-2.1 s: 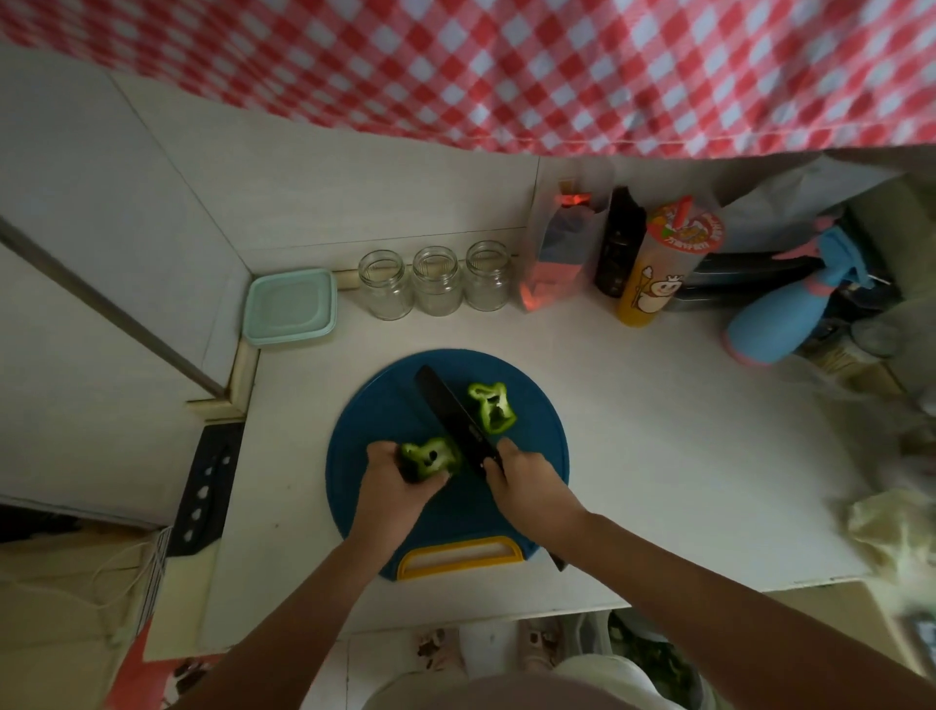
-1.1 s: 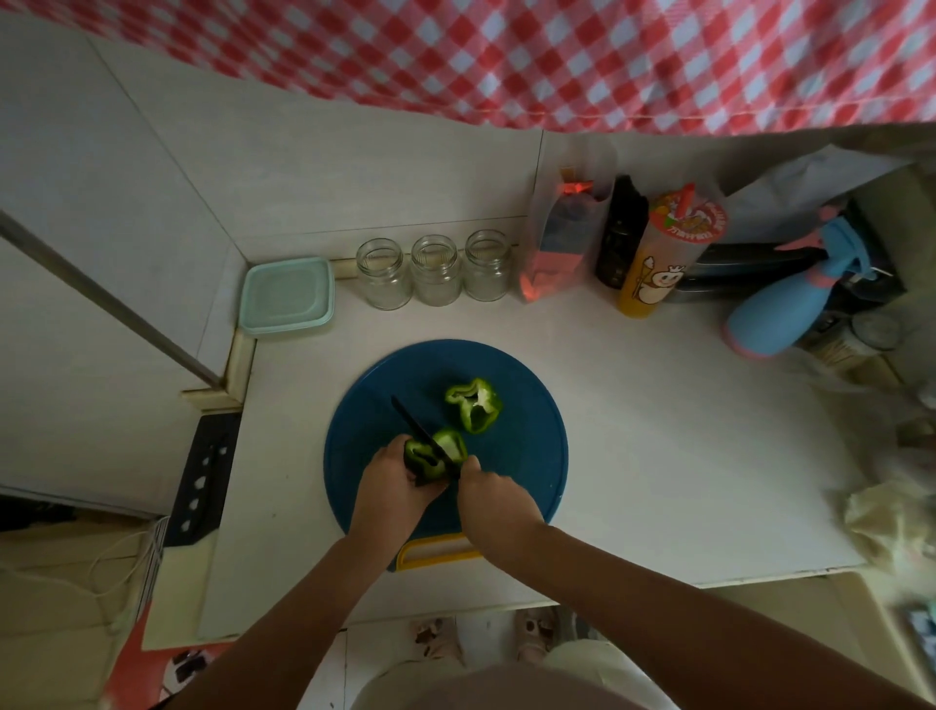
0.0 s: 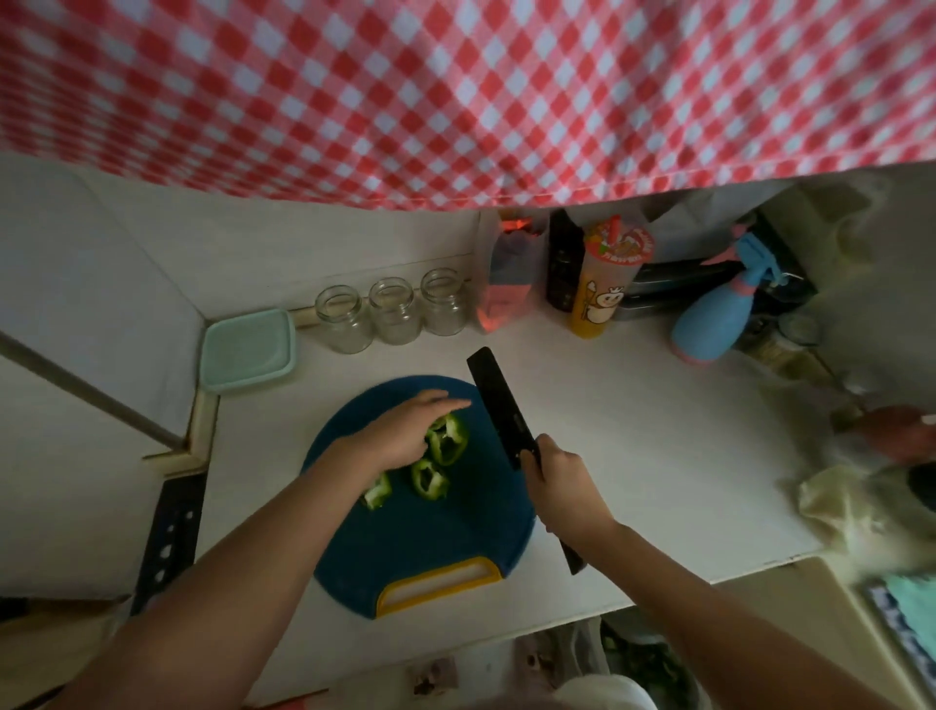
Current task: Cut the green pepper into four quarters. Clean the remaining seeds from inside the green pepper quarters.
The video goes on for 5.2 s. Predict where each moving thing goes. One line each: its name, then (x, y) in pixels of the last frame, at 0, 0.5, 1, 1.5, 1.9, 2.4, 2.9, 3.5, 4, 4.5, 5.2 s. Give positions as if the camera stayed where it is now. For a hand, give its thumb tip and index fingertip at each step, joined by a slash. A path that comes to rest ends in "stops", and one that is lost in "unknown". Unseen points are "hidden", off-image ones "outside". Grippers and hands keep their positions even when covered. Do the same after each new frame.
black kitchen knife: (515, 436) (530, 431) (507, 443) (516, 449) (538, 435) (516, 460) (505, 450) (495, 450) (509, 420) (596, 412) (580, 401)
green pepper quarter: (442, 436) (488, 431) (482, 438) (493, 458) (501, 465) (499, 464) (494, 458) (470, 455) (421, 423) (405, 427) (405, 427)
green pepper quarter: (455, 442) (499, 423) (510, 435) (509, 455) (522, 460) (525, 451) (520, 441) (518, 436) (518, 436) (524, 439) (548, 442)
left hand: (419, 441)/(467, 398) (483, 436)/(475, 436) (493, 460)/(474, 422) (505, 488)/(482, 435) (507, 511)/(494, 455) (507, 497)/(488, 453) (506, 481)/(484, 443) (482, 477)/(461, 435) (434, 447)/(414, 405) (528, 467)/(510, 418) (547, 473)/(552, 429)
right hand: (525, 450)/(527, 460) (540, 445)/(540, 458) (521, 464)/(528, 466) (531, 479)/(539, 487) (550, 467)/(557, 481) (528, 492)/(536, 497) (530, 486)/(527, 466) (517, 479)/(521, 466) (521, 436)/(530, 440) (619, 444)/(613, 421) (568, 447)/(565, 401)

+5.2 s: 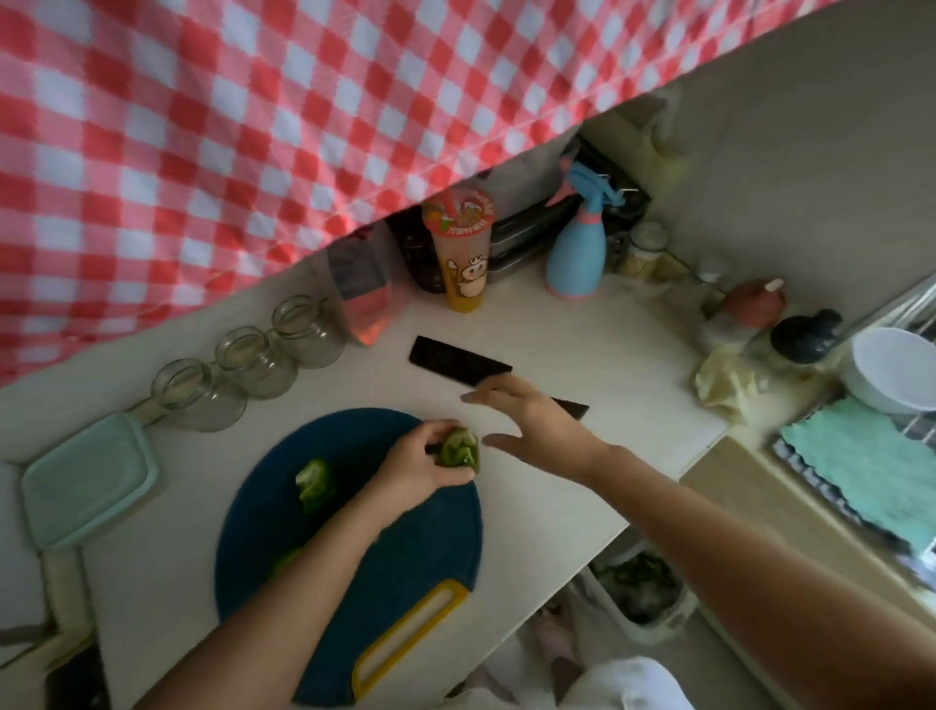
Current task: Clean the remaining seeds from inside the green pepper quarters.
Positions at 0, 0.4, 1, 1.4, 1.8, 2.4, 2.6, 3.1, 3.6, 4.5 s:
green pepper quarter: (458, 449) (549, 471) (668, 511) (692, 507) (716, 513) (732, 509) (746, 513) (744, 521) (717, 505) (405, 442)
left hand: (474, 473)/(464, 425) (561, 499)/(564, 438) (659, 552)/(669, 482) (684, 554)/(692, 482) (708, 558)/(721, 485) (739, 552)/(720, 482) (764, 548)/(728, 498) (738, 564)/(745, 503) (731, 551)/(710, 482) (424, 474)/(405, 418)
right hand: (484, 440)/(464, 395) (548, 459)/(540, 450) (685, 492)/(684, 496) (748, 557)/(752, 563) (759, 555)/(739, 547) (755, 498)/(746, 506) (755, 526)/(747, 481) (738, 519)/(739, 496) (757, 512)/(749, 496) (506, 484)/(504, 475)

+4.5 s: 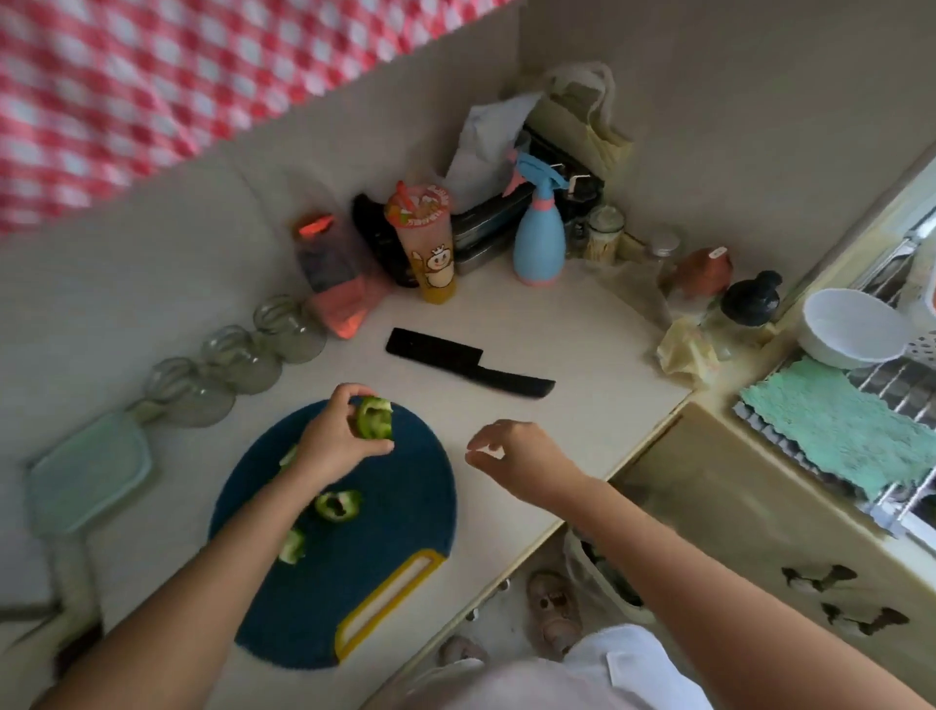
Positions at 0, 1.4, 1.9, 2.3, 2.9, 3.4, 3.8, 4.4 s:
green pepper quarter: (290, 457) (369, 419) (563, 394) (656, 431) (686, 450) (712, 455) (720, 466) (723, 474)
green pepper quarter: (373, 419) hidden (348, 432) stops
left hand: (393, 449)/(374, 398) (390, 450)/(374, 389) (576, 434)/(581, 356) (651, 462)/(677, 384) (695, 481)/(703, 412) (724, 484)/(728, 414) (730, 498)/(739, 430) (732, 510)/(739, 441)
right hand: (467, 451)/(468, 446) (421, 414)/(400, 377) (567, 394)/(586, 363) (646, 434)/(654, 413) (691, 450)/(695, 456) (717, 459)/(723, 491) (741, 476)/(744, 502) (740, 466)/(737, 475)

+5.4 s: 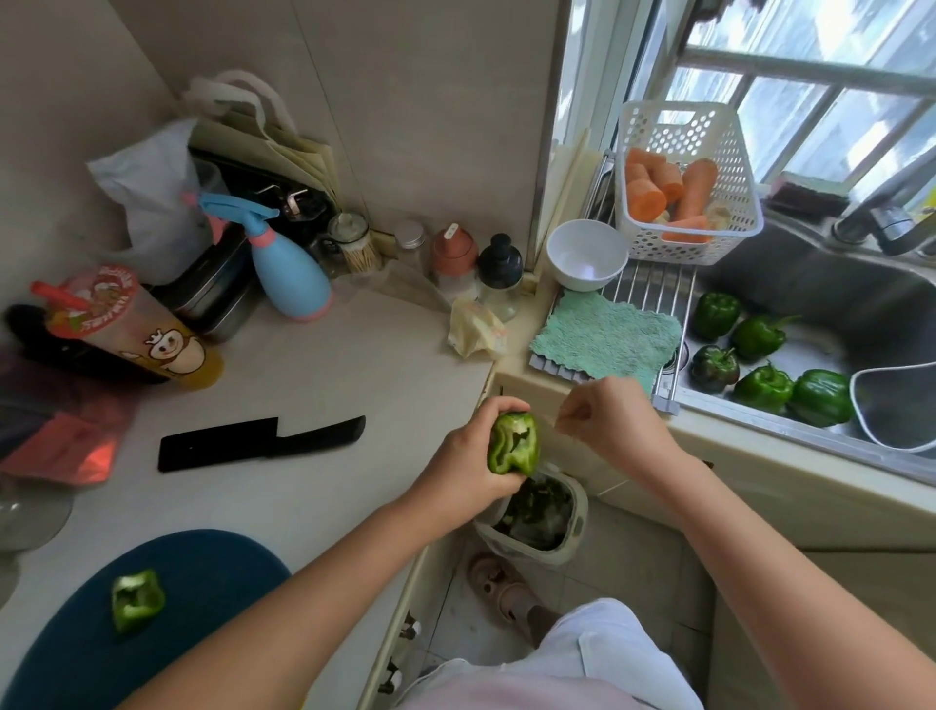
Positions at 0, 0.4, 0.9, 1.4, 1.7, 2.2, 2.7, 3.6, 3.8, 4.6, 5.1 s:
green pepper quarter: (513, 442) (504, 436) (504, 427) (507, 421) (498, 398) (500, 403) (491, 436) (488, 424) (493, 440) (495, 427) (486, 450)
left hand: (529, 479)/(531, 408) (522, 469)/(521, 400) (522, 464)/(529, 389) (523, 465)/(536, 389) (521, 440)/(514, 362) (509, 433)/(528, 363) (524, 476)/(520, 405) (541, 454)/(548, 426) (530, 453)/(551, 441) (539, 453)/(533, 444) (509, 464)/(531, 446)
right hand: (565, 419)/(557, 420) (554, 433)/(564, 427) (525, 445)/(510, 440) (529, 442)/(515, 430) (531, 437)/(528, 440) (551, 421)/(540, 415) (541, 407)/(530, 383) (495, 424)/(483, 415) (498, 428)/(483, 421) (511, 408)/(494, 388) (533, 391)/(521, 382)

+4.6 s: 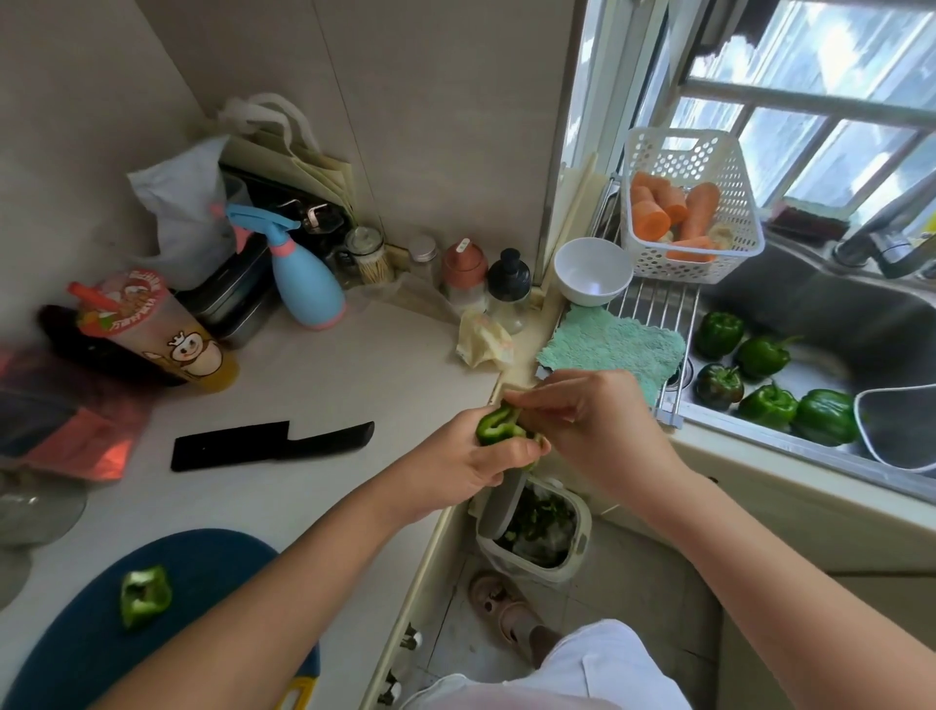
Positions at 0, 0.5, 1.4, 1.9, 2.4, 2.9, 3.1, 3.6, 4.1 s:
green pepper quarter: hidden hidden outside outside outside (55, 701) (161, 581) (331, 466) (377, 443)
green pepper quarter: (503, 429) (493, 451) (79, 645) (90, 658) (85, 664) stops
left hand: (546, 452)/(539, 446) (516, 464)/(537, 450) (96, 651)/(64, 636) (67, 685)/(42, 684) outside outside/(92, 666) (168, 590)/(197, 553) (298, 457)/(347, 445) (346, 430)/(394, 433)
right hand: (519, 411)/(503, 392) (540, 397)/(528, 387) (250, 571)/(247, 581) (262, 585)/(249, 592) (278, 562)/(252, 587) (192, 618)/(189, 620) (170, 604)/(177, 559) (329, 508)/(330, 458) (390, 449)/(385, 435)

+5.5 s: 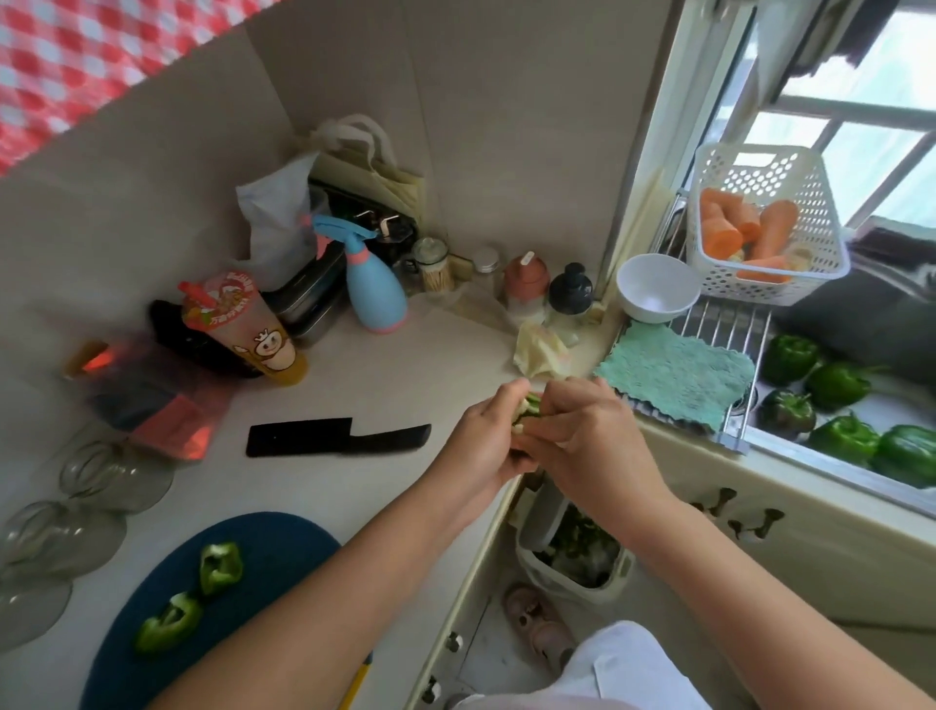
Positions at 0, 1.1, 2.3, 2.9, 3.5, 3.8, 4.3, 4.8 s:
green pepper quarter: (529, 410) (532, 415) (536, 423) (535, 431) (534, 422) (530, 408) (502, 397) (444, 452)
left hand: (531, 383)/(555, 411) (529, 395)/(560, 394) (526, 404)/(578, 399) (527, 417)/(564, 412) (529, 410)/(567, 387) (524, 403)/(550, 374) (494, 387)/(509, 361) (441, 440)/(443, 416)
right hand: (516, 432)/(525, 449) (616, 488)/(621, 487) (626, 506)/(626, 497) (599, 452)/(609, 443) (538, 458)/(536, 446) (516, 439)/(528, 436) (488, 417)/(498, 420) (444, 456)/(448, 453)

